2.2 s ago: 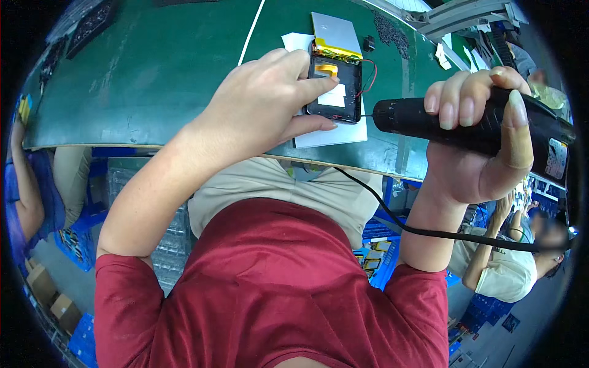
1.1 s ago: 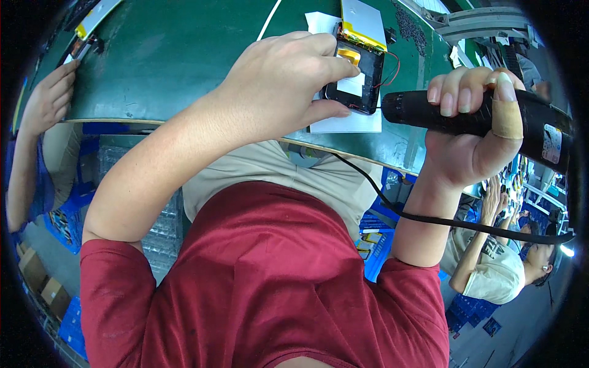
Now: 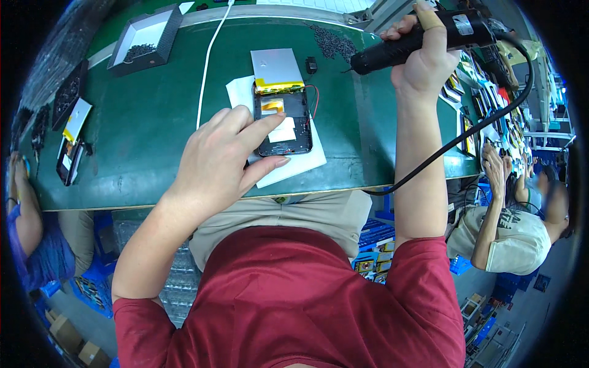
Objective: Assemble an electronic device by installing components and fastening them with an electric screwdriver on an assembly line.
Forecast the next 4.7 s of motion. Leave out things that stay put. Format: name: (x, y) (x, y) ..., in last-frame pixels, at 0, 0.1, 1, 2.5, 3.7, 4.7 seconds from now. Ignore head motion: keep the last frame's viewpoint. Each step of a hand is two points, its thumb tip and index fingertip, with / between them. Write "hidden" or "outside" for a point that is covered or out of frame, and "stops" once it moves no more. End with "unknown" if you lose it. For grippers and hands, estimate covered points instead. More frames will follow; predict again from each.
black electric screwdriver: (423, 41) (428, 44) (396, 68) (267, 62) (430, 25) (431, 47)
left hand: (277, 161)/(280, 115) (276, 158)/(279, 111) (272, 111)/(273, 102) (269, 159)/(274, 133) (270, 163)/(277, 132) (333, 73)/(323, 59)
right hand: (422, 2)/(418, 6) (435, 4)/(426, 9) (505, 55)/(449, 14) (178, 32)/(199, 40) outside (465, 19)/(443, 8)

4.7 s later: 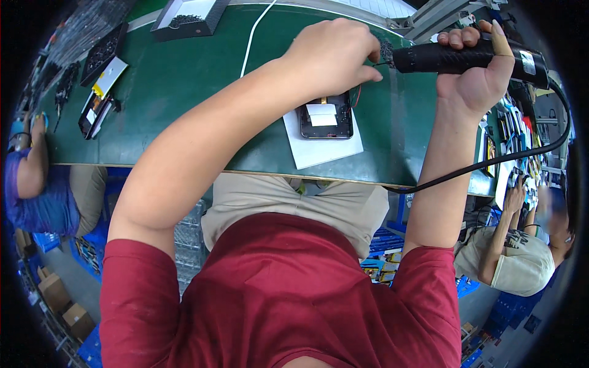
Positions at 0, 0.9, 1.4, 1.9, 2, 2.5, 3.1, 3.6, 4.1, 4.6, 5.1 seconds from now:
black electric screwdriver: (465, 60) (484, 85) (469, 83) (468, 74) (469, 71) (449, 76) (428, 71) (426, 71) (482, 81) (451, 52) (461, 94)
left hand: (371, 71)/(363, 56) (361, 74)/(359, 68) (355, 86)/(356, 80) (354, 85)/(352, 78) (355, 86)/(351, 79) (351, 103)/(344, 75) (313, 149)/(320, 110) (316, 146)/(321, 112) (308, 146)/(320, 113) (313, 147)/(326, 107) (333, 104)/(335, 94)
right hand: (497, 37)/(478, 25) (545, 78)/(512, 38) (550, 97)/(520, 47) unknown

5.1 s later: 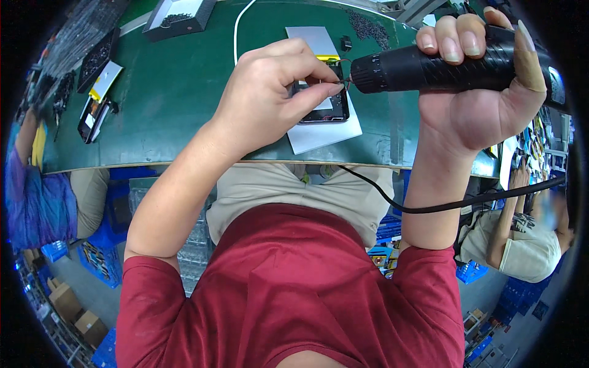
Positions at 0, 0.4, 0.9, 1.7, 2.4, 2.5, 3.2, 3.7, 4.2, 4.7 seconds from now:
black electric screwdriver: (456, 66) (437, 60) (435, 58) (437, 64) (381, 32) (370, 33) (342, 56) (388, 77) (435, 100) (445, 96)
open black device with silver battery: (322, 87) (322, 87) (322, 87) (322, 87) (322, 87) (322, 87) (322, 87) (322, 87) (314, 81) (303, 70)
left hand: (328, 87)/(330, 78) (308, 92)/(309, 82) (304, 93)/(303, 85) (304, 99)/(305, 90) (308, 133)/(295, 80) (307, 131)/(295, 82) (307, 128)/(291, 103) (309, 128)/(294, 87) (305, 54)/(272, 22) (299, 48)/(276, 25)
right hand: (525, 49)/(475, 1) (519, 43)/outside (529, 45)/outside (476, 0)/outside (288, 15)/(307, 4) (274, 22)/(293, 6) (249, 60)/(275, 39) (329, 84)/(335, 10) (431, 81)/(450, 86) (426, 69)/(445, 60)

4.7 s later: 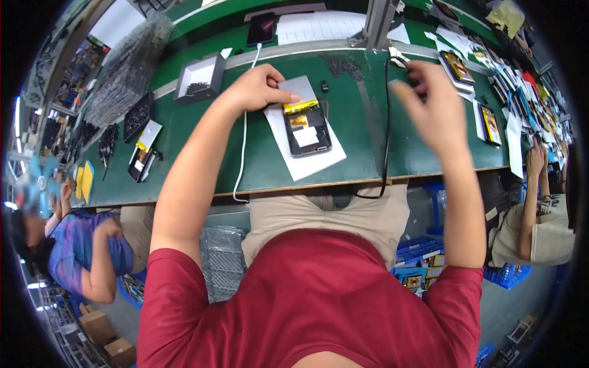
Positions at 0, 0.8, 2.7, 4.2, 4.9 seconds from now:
open black device with silver battery: (304, 118) (306, 131) hidden hidden hidden
open black device with marked silver battery: (144, 153) (144, 153) hidden (303, 127) (307, 128)
left hand: (296, 101)/(278, 84) (298, 116)/(295, 103) (197, 114)/(182, 91) (288, 120)/(284, 125) (292, 148)/(276, 128)
right hand: (393, 89)/(411, 73) (324, 161)/(340, 124) (472, 73)/(483, 65) (327, 125)/(326, 128) (330, 114)/(338, 113)

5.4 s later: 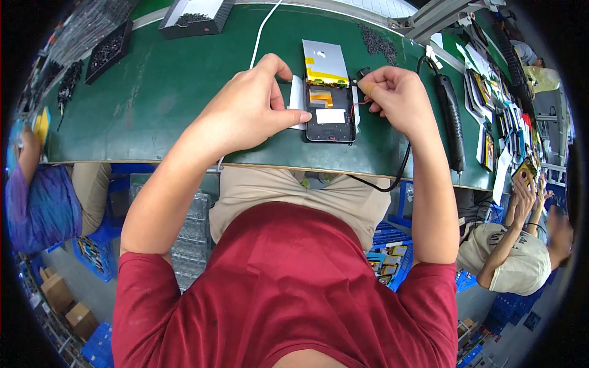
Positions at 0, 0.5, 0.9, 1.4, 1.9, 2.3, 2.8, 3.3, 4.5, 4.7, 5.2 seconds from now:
left hand: (301, 116)/(284, 78) (310, 110)/(293, 65) (314, 110)/(291, 79) (310, 112)/(288, 86) (304, 107)/(292, 74) (298, 107)/(288, 75) (301, 107)/(286, 77) (313, 86)/(313, 70) (315, 130)/(320, 98) (320, 133)/(323, 98) (311, 130)/(312, 97)
right hand: (366, 88)/(362, 85) (360, 75)/(360, 83) (359, 71)/(359, 80) (351, 74)/(352, 87) (346, 73)/(348, 86) (349, 78)/(348, 82) (343, 75)/(345, 87) (356, 84)/(350, 89) (353, 77)/(355, 85) (352, 78)/(356, 85) (347, 79)/(351, 82)

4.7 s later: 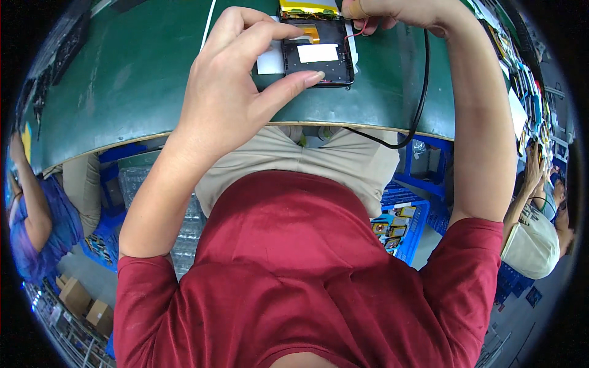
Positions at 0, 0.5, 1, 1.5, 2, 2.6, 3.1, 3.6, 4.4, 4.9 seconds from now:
open black device with marked silver battery: (314, 35) (312, 35) (309, 35) (306, 33) (310, 32) (310, 38) (312, 38) (313, 40) (318, 47) (315, 39)
left hand: (306, 79)/(305, 33) (295, 77)/(291, 35) (294, 77)/(289, 38) (297, 79)/(286, 40) (301, 78)/(290, 41) (296, 98)/(292, 47) (300, 105)/(292, 50) (299, 111)/(291, 50) (300, 116)/(296, 55) (304, 105)/(298, 58)
right hand: (343, 14)/(349, 23) (336, 13)/(342, 18) (332, 9)/(340, 16) (331, 14)/(339, 20) (327, 15)/(333, 19) (338, 79)/(335, 49) (336, 81)/(335, 48) (331, 88)/(331, 49) (338, 105)/(332, 55) (395, 70)/(414, 23)

